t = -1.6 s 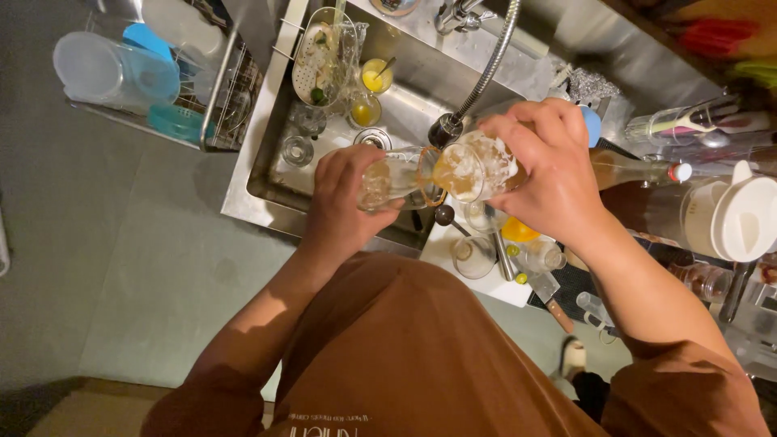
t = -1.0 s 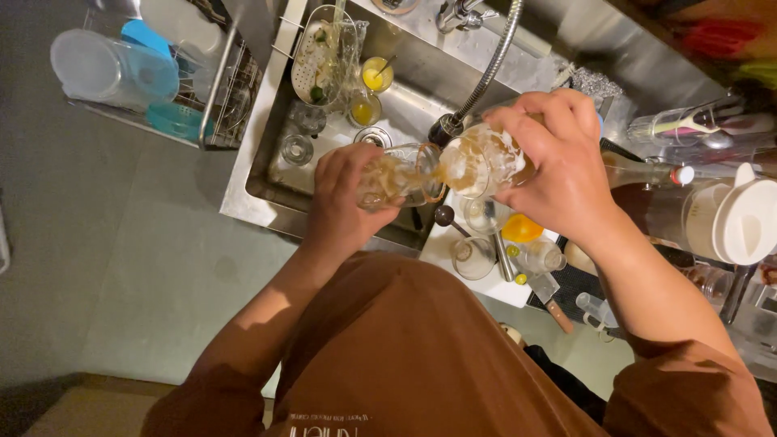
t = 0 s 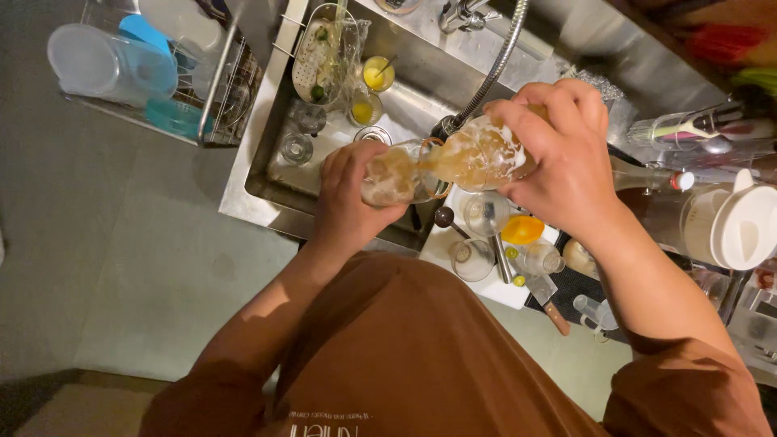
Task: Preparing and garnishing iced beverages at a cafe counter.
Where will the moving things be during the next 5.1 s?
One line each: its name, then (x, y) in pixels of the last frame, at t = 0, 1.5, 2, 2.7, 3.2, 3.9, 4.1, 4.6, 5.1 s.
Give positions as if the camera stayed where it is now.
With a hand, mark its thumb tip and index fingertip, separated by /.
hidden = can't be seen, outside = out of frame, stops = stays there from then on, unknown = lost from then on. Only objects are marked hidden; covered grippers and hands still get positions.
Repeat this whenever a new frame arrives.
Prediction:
tall drinking glass: (403, 174) (414, 167) (415, 163) (416, 161) (420, 160) (450, 166) (426, 186) (290, 234) (273, 254)
clear plastic shaker cup: (498, 148) (513, 129) (518, 123) (520, 119) (526, 123) (559, 146) (564, 161) (401, 191) (413, 106)
left hand: (401, 201)/(383, 147) (419, 193)/(391, 143) (421, 191)/(392, 140) (421, 192)/(385, 140) (425, 189)/(392, 136) (457, 199)/(423, 142) (438, 220)/(404, 161) (340, 249)/(267, 211) (315, 254)/(241, 236)
right hand: (494, 173)/(492, 111) (510, 157)/(503, 93) (523, 165)/(506, 90) (520, 146)/(494, 93) (526, 160)/(497, 105) (536, 148)/(574, 95) (512, 177)/(573, 126) (379, 216)/(405, 174) (404, 124)/(436, 97)

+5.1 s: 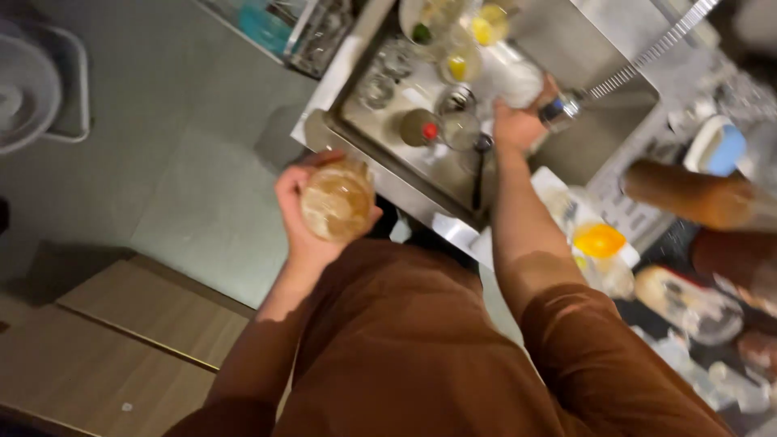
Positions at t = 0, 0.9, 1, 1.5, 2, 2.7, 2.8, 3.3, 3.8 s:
tall drinking glass: (338, 200) (430, 250) (472, 248) (668, 415) (744, 359) (734, 341) stops
clear plastic shaker cup: (515, 80) (533, 97) (536, 99) (546, 108) stops
green kumquat half: (574, 270) (574, 270) (574, 270) (574, 270) (574, 270) (574, 270) (574, 270) (569, 269) (607, 307)
yellow-green kumquat half: (573, 301) (573, 301) (573, 301) (573, 301) (573, 301) (573, 301) (573, 301) (600, 326) (632, 356)
left hand: (378, 212)/(312, 172) (458, 270)/(424, 222) (491, 276)/(469, 218) (652, 436)/(688, 394) (727, 373)/(761, 343) (648, 384)/(646, 372) (595, 332)/(590, 325) (565, 277)/(564, 266) (609, 316)/(607, 301)
right hand: (498, 97)/(547, 74) (469, 134)/(485, 124) (488, 205)/(509, 179) outside outside outside (627, 386)/(627, 377) (565, 301)/(565, 293) (617, 355)/(623, 356)

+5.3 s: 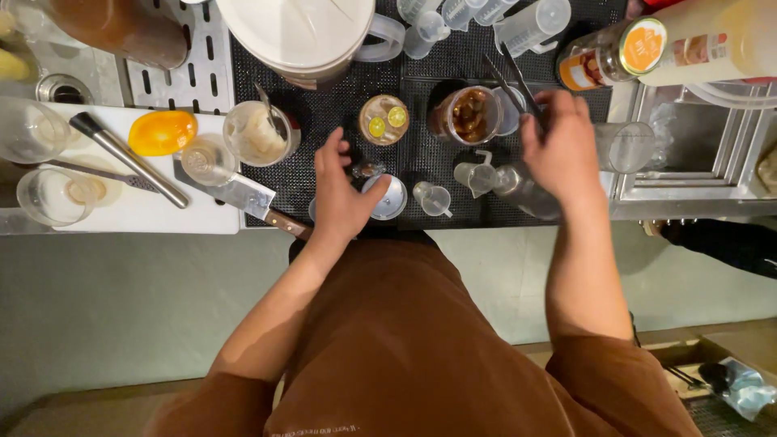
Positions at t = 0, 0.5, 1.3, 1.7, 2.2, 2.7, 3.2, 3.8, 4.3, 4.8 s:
metal tongs: (518, 91) (511, 127) (480, 138) (463, 139) (459, 129) (498, 118) (478, 97) (485, 109) stops
brown tamarind pod: hidden hidden (420, 110) (406, 113) stops
brown tamarind candy: (368, 169) (368, 169) (368, 169) (368, 169) (368, 169) (368, 169) (368, 169) (368, 169) (368, 169) (318, 196)
clear plastic candy wrapper: (368, 169) (368, 169) (368, 169) (368, 169) (368, 169) (368, 169) (368, 169) (368, 169) (368, 169) (316, 196)
left hand: (386, 180)/(338, 130) (403, 142)/(366, 104) (404, 153)/(379, 103) (403, 154)/(377, 105) (403, 155)/(377, 105) (397, 168)/(347, 111) (267, 226)/(266, 217) (368, 171)/(368, 172) (350, 182)/(346, 173) (67, 259)/(60, 266)
right hand: (528, 116)/(540, 100) (536, 142)/(533, 129) (505, 155)/(492, 147) (485, 158)/(476, 150) (484, 146)/(477, 134) (526, 144)/(527, 131) (484, 126)/(497, 110) (453, 220)/(458, 206) (396, 191)/(388, 175) (340, 137)/(337, 133)

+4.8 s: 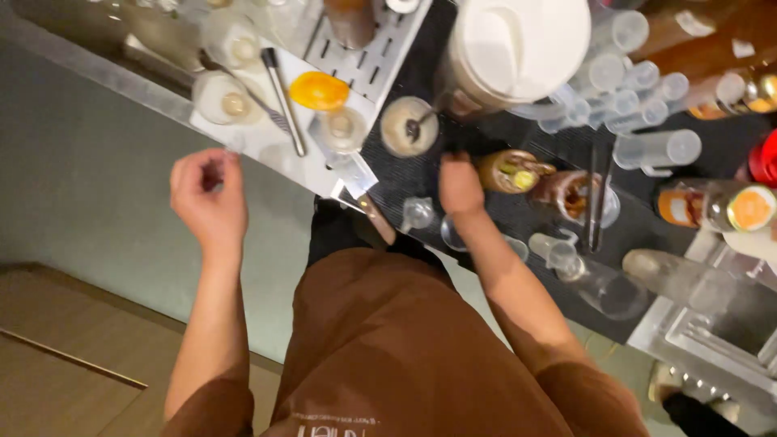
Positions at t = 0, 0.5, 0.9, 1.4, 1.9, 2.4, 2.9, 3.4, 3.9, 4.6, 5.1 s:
brown tamarind candy: (425, 199) (358, 197) (301, 200) (332, 217) (364, 234) (318, 190) (352, 191) (401, 206) (308, 158) (213, 123) (149, 135)
clear plastic candy wrapper: (424, 198) (356, 195) (300, 199) (330, 215) (362, 233) (319, 192) (350, 192) (401, 207) (309, 160) (216, 122) (150, 143)
left hand: (230, 154)/(224, 156) (180, 79)/(183, 74) (299, 194)/(310, 185) (349, 230)/(371, 215) (350, 236)/(367, 218) (312, 168)/(325, 175) (344, 179)/(360, 179) (387, 207)/(405, 185) (299, 145)/(312, 138) (228, 136)/(221, 99) (143, 141)/(163, 122)
right hand: (449, 168)/(447, 165) (355, 209)/(363, 181) (285, 207)/(293, 185) (355, 247)/(362, 235) (376, 237)/(378, 235) (337, 198)/(331, 208) (351, 203)/(368, 185) (424, 205)/(417, 217) (322, 153)/(323, 167) (228, 117)/(230, 113) (139, 141)/(112, 99)

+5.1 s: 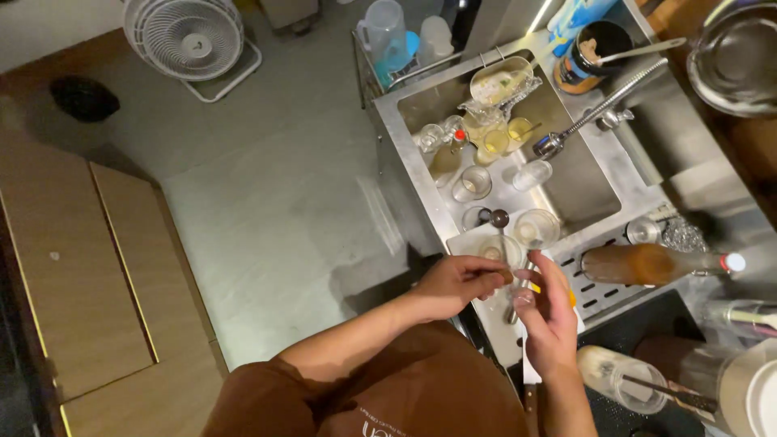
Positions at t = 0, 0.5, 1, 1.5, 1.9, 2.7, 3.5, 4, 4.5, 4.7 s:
brown tamarind candy: (505, 277) (554, 428) outside outside outside outside outside stops
clear plastic candy wrapper: (517, 291) outside outside outside outside outside (480, 206) hidden hidden hidden
left hand: (497, 277)/(508, 270) (559, 422)/(563, 421) outside outside outside outside (473, 206)/(468, 199) unknown
right hand: (523, 292)/(532, 261) outside/(597, 427) outside outside outside outside outside outside outside outside

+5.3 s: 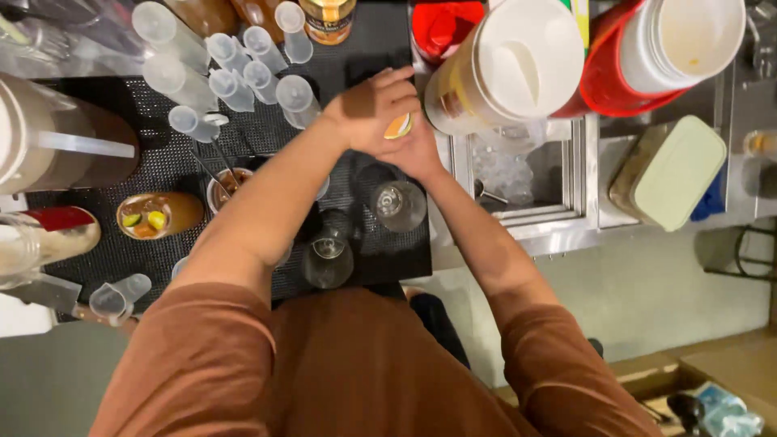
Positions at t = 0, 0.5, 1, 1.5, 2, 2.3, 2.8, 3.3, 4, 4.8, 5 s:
gold jar lid with orange label: (395, 123) (368, 39) (361, 168) (363, 105) (389, 110) (372, 115) (372, 115) (372, 115) hidden hidden hidden
wrapped tamarind candy: hidden hidden hidden (419, 89) (475, 203) (353, 257) outside outside outside outside outside
left hand: (400, 142)/(417, 106) (394, 38)/(373, 29) (378, 169)/(358, 145) (382, 105)/(333, 72) (410, 129)/(390, 82) (340, 297)/(336, 280) outside outside outside outside outside
right hand: (369, 150)/(396, 98) (368, 129)/(400, 74) (390, 101)/(386, 86) (428, 96)/(440, 99) (482, 212)/(483, 209) (379, 249)/(380, 242) outside outside outside outside outside

